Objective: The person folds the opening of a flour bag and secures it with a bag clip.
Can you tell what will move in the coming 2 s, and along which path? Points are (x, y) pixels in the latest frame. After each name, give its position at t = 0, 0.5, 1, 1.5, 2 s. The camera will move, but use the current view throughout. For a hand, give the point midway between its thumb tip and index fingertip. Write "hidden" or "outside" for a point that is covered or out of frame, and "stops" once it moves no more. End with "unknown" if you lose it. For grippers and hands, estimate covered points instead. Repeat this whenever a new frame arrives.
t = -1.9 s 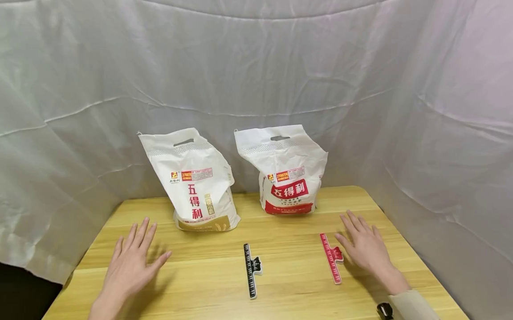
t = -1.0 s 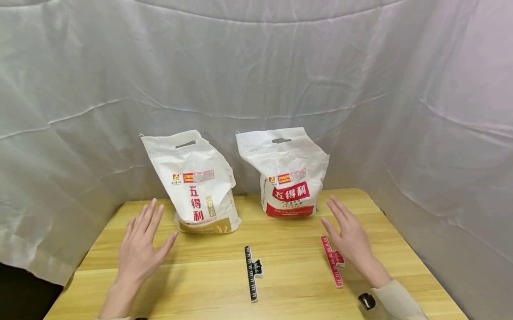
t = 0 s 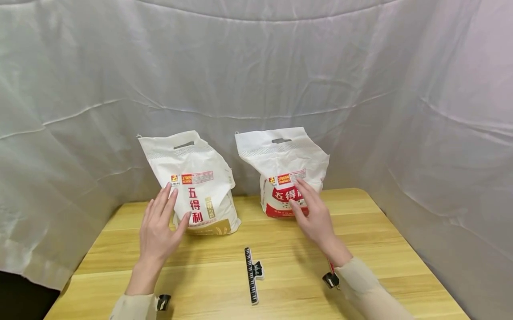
left hand: (184, 201) (192, 191) (197, 177) (200, 161) (205, 149)
right hand: (295, 192) (274, 186) (256, 178) (243, 171) (235, 170)

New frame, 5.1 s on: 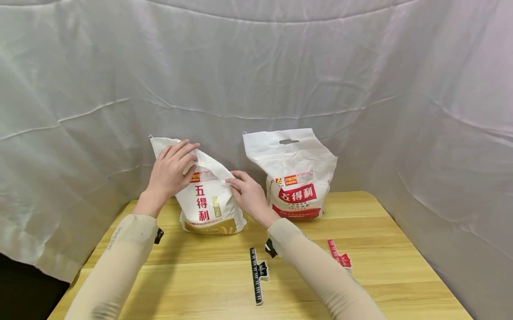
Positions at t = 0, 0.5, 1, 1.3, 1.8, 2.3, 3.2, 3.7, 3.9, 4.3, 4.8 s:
right hand: (229, 183) (232, 176) (231, 174) (232, 175) (233, 177) (233, 177) (238, 180) (247, 186) (252, 195) (258, 205) (264, 220)

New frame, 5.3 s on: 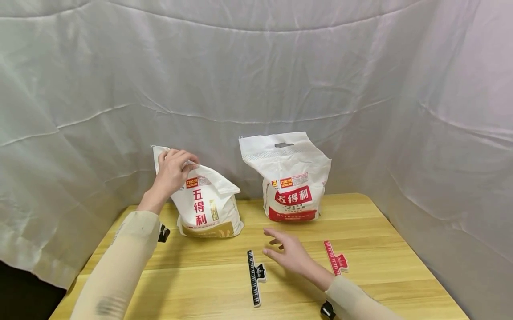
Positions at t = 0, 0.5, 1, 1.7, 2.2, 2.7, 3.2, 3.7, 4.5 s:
black bag clip: (255, 276) (255, 276) (255, 276) (255, 277) (255, 272) (255, 267) (255, 254) (259, 230) (254, 202)
right hand: (264, 239) (259, 259) (260, 269) (261, 271) (261, 269) (262, 262) (263, 249) (267, 229) (262, 200)

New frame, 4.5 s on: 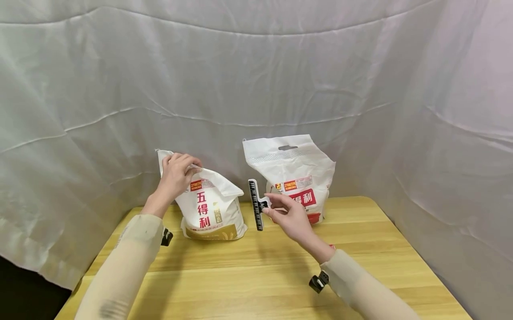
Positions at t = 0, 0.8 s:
black bag clip: (257, 204) (244, 188)
right hand: (266, 203) (251, 184)

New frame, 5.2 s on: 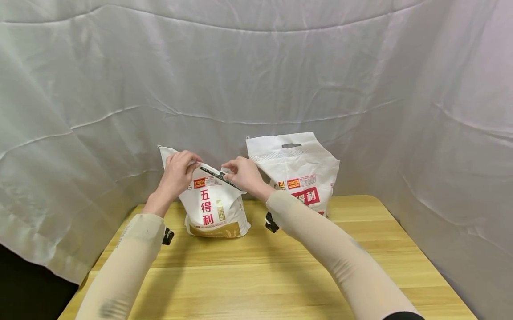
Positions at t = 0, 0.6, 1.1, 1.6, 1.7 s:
left hand: (201, 163) (202, 162) (202, 163) (209, 166) (212, 166)
right hand: (225, 172) (225, 171) (233, 171) (247, 170) (251, 170)

